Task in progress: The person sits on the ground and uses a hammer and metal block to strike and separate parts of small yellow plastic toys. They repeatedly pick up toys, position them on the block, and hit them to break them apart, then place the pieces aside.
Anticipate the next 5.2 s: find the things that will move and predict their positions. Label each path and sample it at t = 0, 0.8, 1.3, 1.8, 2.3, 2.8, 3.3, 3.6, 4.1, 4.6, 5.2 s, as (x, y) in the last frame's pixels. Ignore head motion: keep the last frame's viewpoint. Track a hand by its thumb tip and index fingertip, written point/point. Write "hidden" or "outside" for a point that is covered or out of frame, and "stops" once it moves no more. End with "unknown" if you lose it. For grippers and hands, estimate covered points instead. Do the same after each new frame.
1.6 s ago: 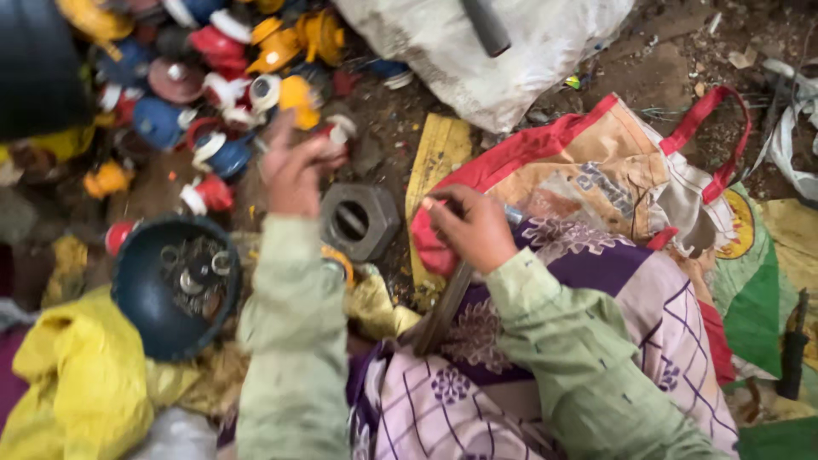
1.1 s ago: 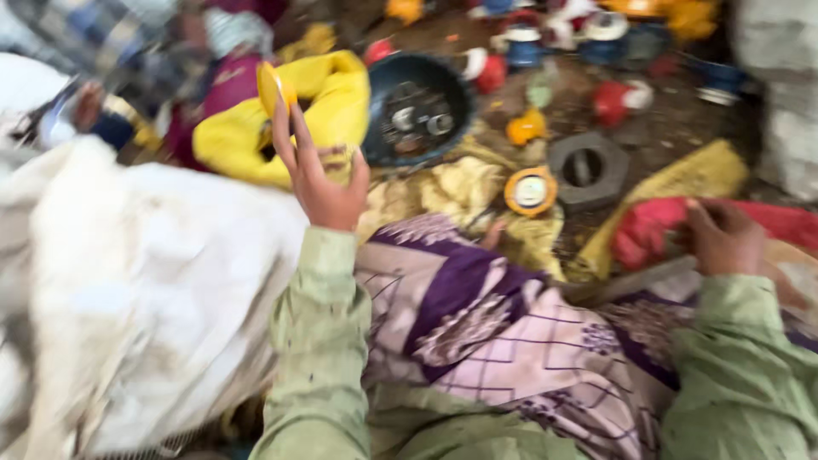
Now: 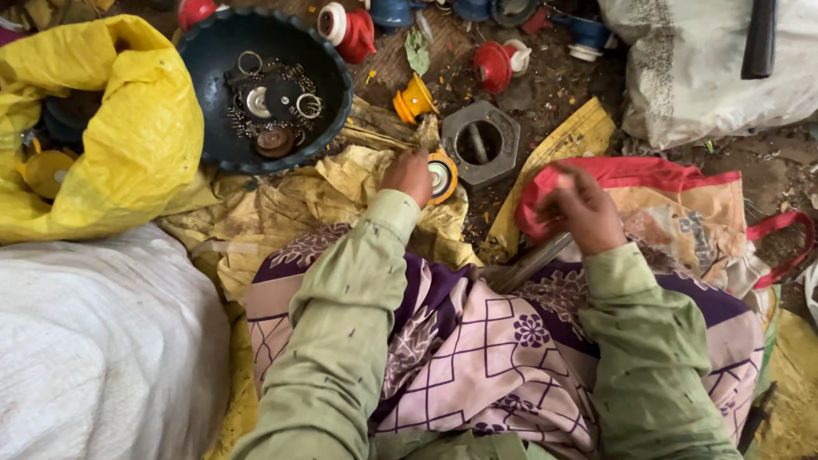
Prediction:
yellow plastic toy body: (438, 178) (526, 214) (452, 156) (441, 159) (441, 162) (438, 168) (434, 169) (440, 170) (439, 172) (438, 174) (425, 151)
hammer with wooden handle: (537, 259) (537, 259) (537, 259) (561, 239) (573, 227) (594, 227) (471, 184) (511, 171) (503, 176) (487, 183) (531, 174)
black rubber and metal disc: (437, 176) (540, 207) (456, 152) (444, 158) (443, 161) (439, 167) (433, 166) (441, 169) (441, 171) (439, 173) (429, 148)
left hand: (430, 175)/(422, 159) (517, 231)/(499, 175) (468, 195)/(446, 142) (449, 185)/(420, 140) (450, 199)/(424, 146) (443, 203)/(437, 180) (444, 206)/(438, 186) (444, 203)/(437, 187) (448, 203)/(442, 187) (447, 205)/(441, 186) (443, 180)/(407, 154)
right hand: (561, 171)/(553, 165) (577, 181)/(509, 186) (626, 176)/(602, 169) (593, 206)/(590, 205) (563, 211)/(560, 215) (582, 204)/(582, 210) (478, 223)/(488, 173) (505, 216)/(534, 167) (500, 214)/(523, 169) (486, 216)/(506, 170) (520, 212)/(548, 177)

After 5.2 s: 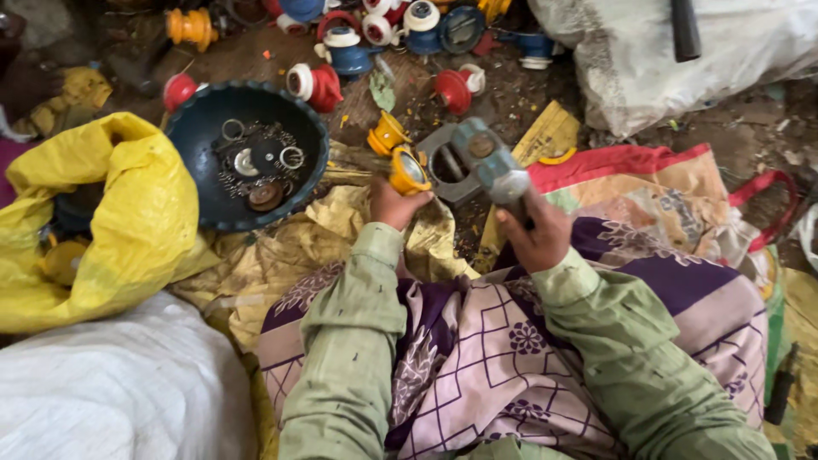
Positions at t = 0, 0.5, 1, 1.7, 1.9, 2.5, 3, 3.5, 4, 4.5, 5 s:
yellow plastic toy body: (409, 171) (413, 183) (418, 191) (417, 190) (420, 191) (421, 193) (383, 182) (392, 185) stops
hammer with wooden handle: (498, 176) (521, 167) (508, 174) (450, 190) (462, 181) (487, 170) (502, 213) (499, 241) stops
black rubber and metal disc: (412, 167) (417, 178) (422, 188) (419, 189) (423, 190) (423, 191) hidden hidden hidden hidden hidden
short yellow plastic fragment: hidden hidden hidden hidden hidden hidden (495, 145) (495, 145) (493, 142) (538, 127) (409, 177)
left hand: (430, 194)/(395, 176) (432, 205)/(400, 179) (430, 208)/(408, 183) (430, 204)/(419, 194) (429, 204)/(419, 195) (423, 205)/(408, 199) (429, 184)/(427, 170) (432, 172)/(427, 169) (427, 156)/(415, 145) (429, 150)/(414, 149) (410, 155)/(409, 153)
right hand: (498, 212)/(517, 176) (518, 204)/(533, 170) (506, 212)/(519, 179) (465, 226)/(469, 186) (478, 218)/(489, 175) (499, 214)/(510, 166) (523, 253)/(506, 231) (506, 149)/(515, 137) (501, 154)/(499, 135) (545, 132)/(548, 125) (552, 157)/(570, 146)

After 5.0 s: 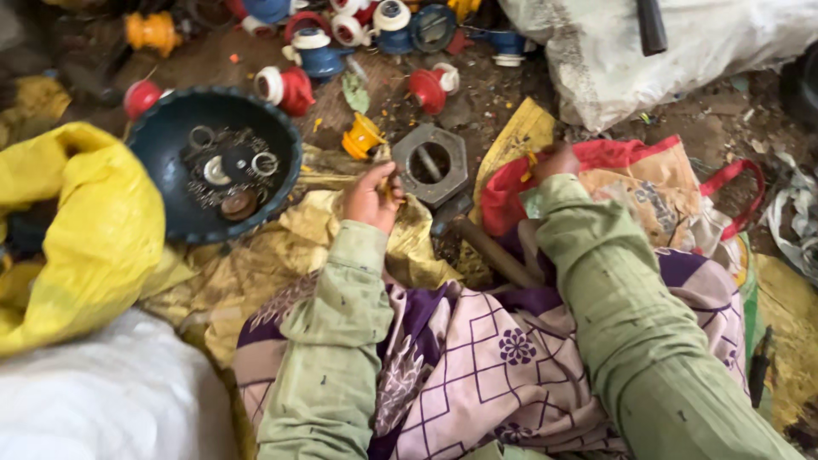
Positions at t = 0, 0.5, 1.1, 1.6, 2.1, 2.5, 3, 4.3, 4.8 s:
yellow plastic toy body: (371, 198) (371, 198) (371, 198) (371, 198) (371, 198) (371, 198) (375, 199) (479, 225) (478, 230)
black rubber and metal disc: hidden (378, 192) (378, 192) (378, 192) (378, 192) (378, 192) (375, 197) (475, 230) (475, 233)
curved yellow plastic rim fragment: (529, 166) (412, 251) (410, 229) (420, 226) (126, 198) hidden hidden hidden hidden
short yellow plastic fragment: (387, 189) (413, 237) (418, 223) (429, 219) (161, 174) hidden hidden hidden hidden
left hand: (387, 166)/(387, 164) (415, 212)/(423, 208) (410, 196)/(429, 202) (412, 189)/(436, 194) (91, 192)/(114, 156) (306, 184)/(320, 182) (383, 215)/(352, 187) (470, 232)/(455, 193) (470, 227)/(465, 198)
right hand: (531, 159)/(548, 147) (524, 157)/(537, 147) (492, 187)/(491, 168) (486, 171)/(478, 166) (503, 206)/(514, 190) (503, 203)/(508, 188) (494, 200)/(498, 189) (513, 188)/(468, 198) (505, 191)/(464, 201)

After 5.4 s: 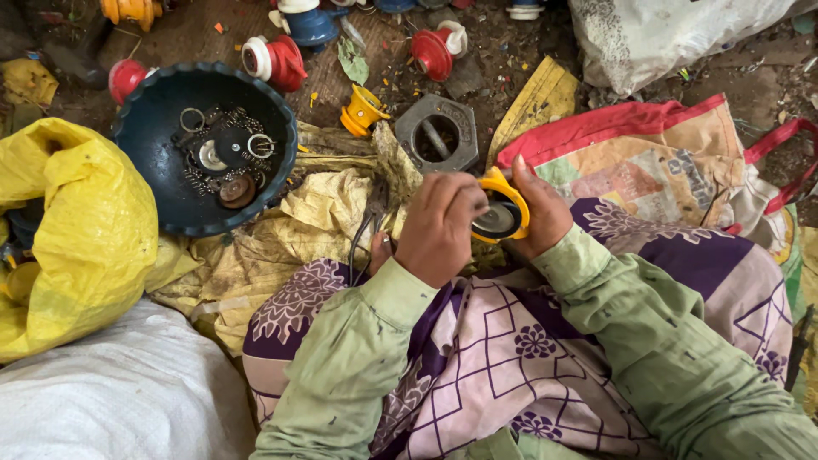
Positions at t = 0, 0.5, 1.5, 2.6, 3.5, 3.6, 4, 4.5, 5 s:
yellow plastic toy body: (501, 211) (511, 209) (490, 185) (504, 177) (470, 191) (472, 206) (472, 194) (499, 206) (498, 207)
black rubber and metal disc: (495, 216) (508, 224) (480, 180) (368, 145) (195, 128) stops
left hand: (482, 206)/(478, 201) (480, 228)/(491, 217) (491, 211)/(483, 201) (335, 145)/(341, 145) (445, 225)/(456, 147) (463, 249)/(470, 152) (470, 235)/(459, 153) (484, 256)/(486, 173) (485, 249)/(475, 204)
right hand: (526, 158)/(486, 175) (497, 196)/(508, 175) (514, 167)/(499, 171) (529, 164)/(502, 162) (503, 183)/(482, 173) (499, 184)/(478, 181) (509, 177)/(489, 197) (510, 191)/(491, 184) (506, 196)/(495, 172)

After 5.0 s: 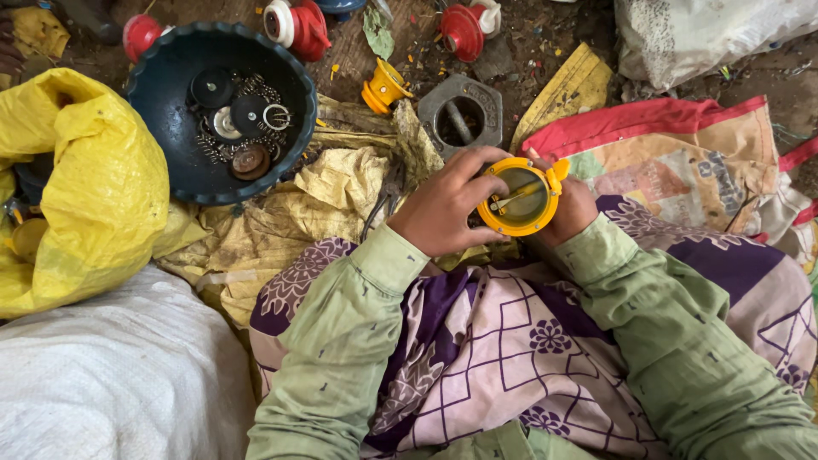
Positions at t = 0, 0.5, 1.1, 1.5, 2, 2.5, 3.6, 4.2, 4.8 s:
yellow plastic toy body: (519, 197) (518, 198) (518, 198) (518, 198) (510, 186) (496, 169) (416, 160) (421, 155) (400, 130)
left hand: (505, 239)/(500, 191) (504, 239)/(496, 195) (506, 242)/(500, 193) (506, 242)/(500, 192) (491, 226)/(490, 180) (466, 164)/(470, 150) (418, 149)/(400, 128) (419, 157)/(402, 129) (429, 149)/(379, 120)
right hand: (527, 186)/(518, 160) (525, 187)/(519, 164) (519, 208)/(524, 159) (524, 204)/(523, 167) (548, 156)/(521, 158) (526, 170)/(495, 184) (600, 124)/(583, 121) (511, 207)/(530, 199) (508, 224)/(507, 213)

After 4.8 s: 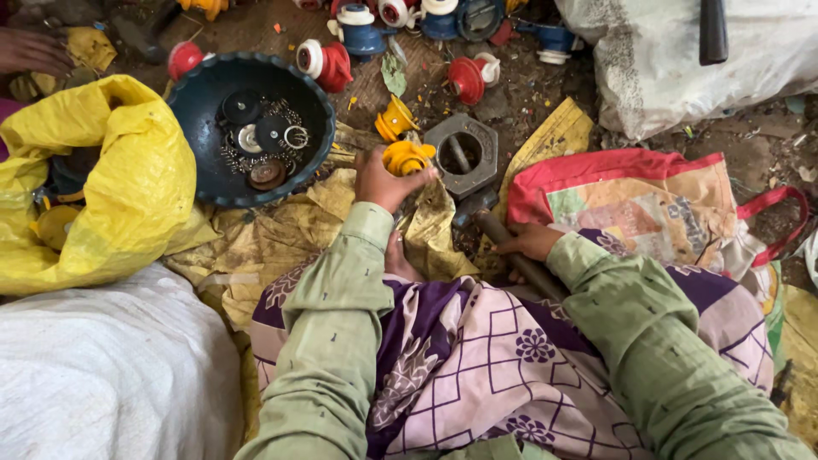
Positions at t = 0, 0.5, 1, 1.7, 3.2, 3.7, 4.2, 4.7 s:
yellow plastic toy body: (408, 158) (416, 160) (405, 169) (414, 178) (415, 184) (416, 183) (416, 182) hidden
hammer with wooden handle: (506, 243) (505, 245) (505, 245) (509, 203) (452, 192) (455, 190) (461, 186) (422, 216)
left hand: (432, 175)/(389, 150) (435, 180)/(399, 151) (424, 191)/(386, 164) (427, 203)/(392, 178) (425, 216)/(383, 161) (427, 212)/(382, 159) (425, 210)/(382, 155) (421, 203)/(380, 151)
right hand: (499, 249)/(498, 242) (496, 251)/(498, 245) (494, 250)/(503, 257) (514, 252)/(520, 221) (461, 227)/(466, 188) (472, 226)/(488, 191) (477, 227)/(500, 187) (458, 241)/(453, 201)

